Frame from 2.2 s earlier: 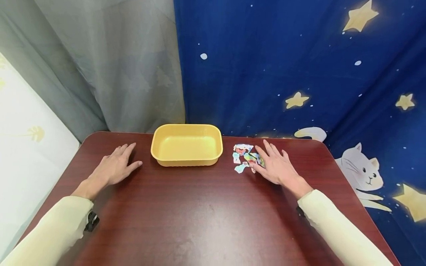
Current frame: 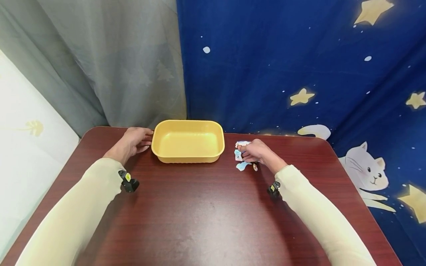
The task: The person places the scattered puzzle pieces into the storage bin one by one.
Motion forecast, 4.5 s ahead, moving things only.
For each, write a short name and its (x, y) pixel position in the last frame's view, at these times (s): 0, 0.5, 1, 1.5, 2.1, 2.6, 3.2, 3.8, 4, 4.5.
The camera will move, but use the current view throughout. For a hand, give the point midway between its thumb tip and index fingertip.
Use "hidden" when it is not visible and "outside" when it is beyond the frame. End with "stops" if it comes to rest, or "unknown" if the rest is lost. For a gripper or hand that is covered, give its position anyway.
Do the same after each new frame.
small blue and white puzzle piece: (238, 154) (238, 154) (238, 154) (236, 156) (235, 155) (235, 155) (234, 152) (236, 141) (235, 138) (228, 132)
right hand: (236, 152) (235, 153) (235, 155) (235, 156) (234, 157) (234, 156) (232, 149) (234, 138) (234, 135) (227, 129)

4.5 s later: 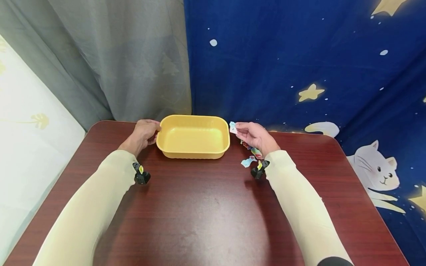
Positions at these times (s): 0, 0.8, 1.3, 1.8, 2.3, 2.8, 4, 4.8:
small blue and white puzzle piece: (233, 128) (219, 123) (210, 123) (204, 123) (196, 128) (190, 131) (179, 134) (177, 135)
right hand: (233, 125) (219, 121) (210, 119) (203, 120) (195, 124) (189, 128) (177, 131) (177, 134)

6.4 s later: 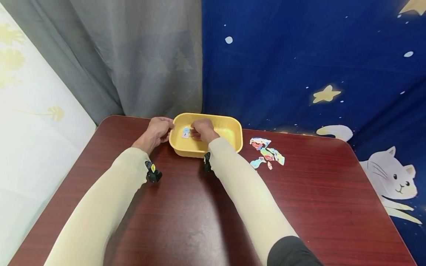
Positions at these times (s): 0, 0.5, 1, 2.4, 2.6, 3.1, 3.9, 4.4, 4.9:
right hand: (188, 127) (189, 123) (192, 125) (216, 140) (223, 140) (238, 137) (254, 136) (260, 140) (263, 145)

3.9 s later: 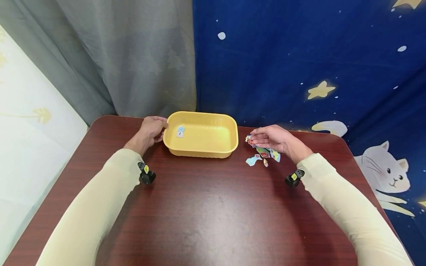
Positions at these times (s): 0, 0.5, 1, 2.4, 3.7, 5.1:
green and red puzzle piece: (263, 152) (263, 152) (263, 152) (263, 152) (261, 151) (263, 139)
right hand: (249, 134) (255, 137) (259, 143) (261, 149) (262, 151) (262, 136)

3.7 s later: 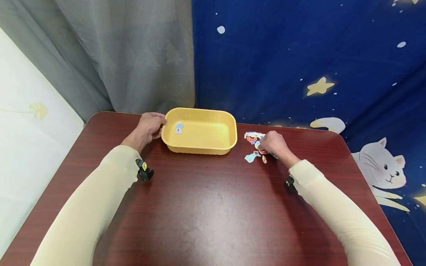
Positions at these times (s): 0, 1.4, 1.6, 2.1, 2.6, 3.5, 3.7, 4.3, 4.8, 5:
green and red puzzle piece: (260, 148) (262, 135) (262, 131) (260, 122) (253, 120) (227, 118) (222, 118) (207, 121) (200, 121) (197, 122)
right hand: (261, 147) (261, 133) (260, 129) (259, 120) (251, 117) (224, 116) (219, 116) (204, 119) (198, 119) (195, 120)

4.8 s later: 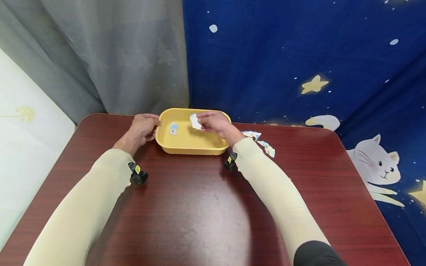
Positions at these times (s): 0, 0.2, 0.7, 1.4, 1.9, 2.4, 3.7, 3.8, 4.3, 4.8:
green and red puzzle piece: (195, 122) (192, 123) (185, 126) (184, 128) stops
right hand: (193, 119) (190, 121) (183, 124) (183, 126) (183, 125) (185, 125) (196, 118) (197, 118) (203, 120) (218, 127)

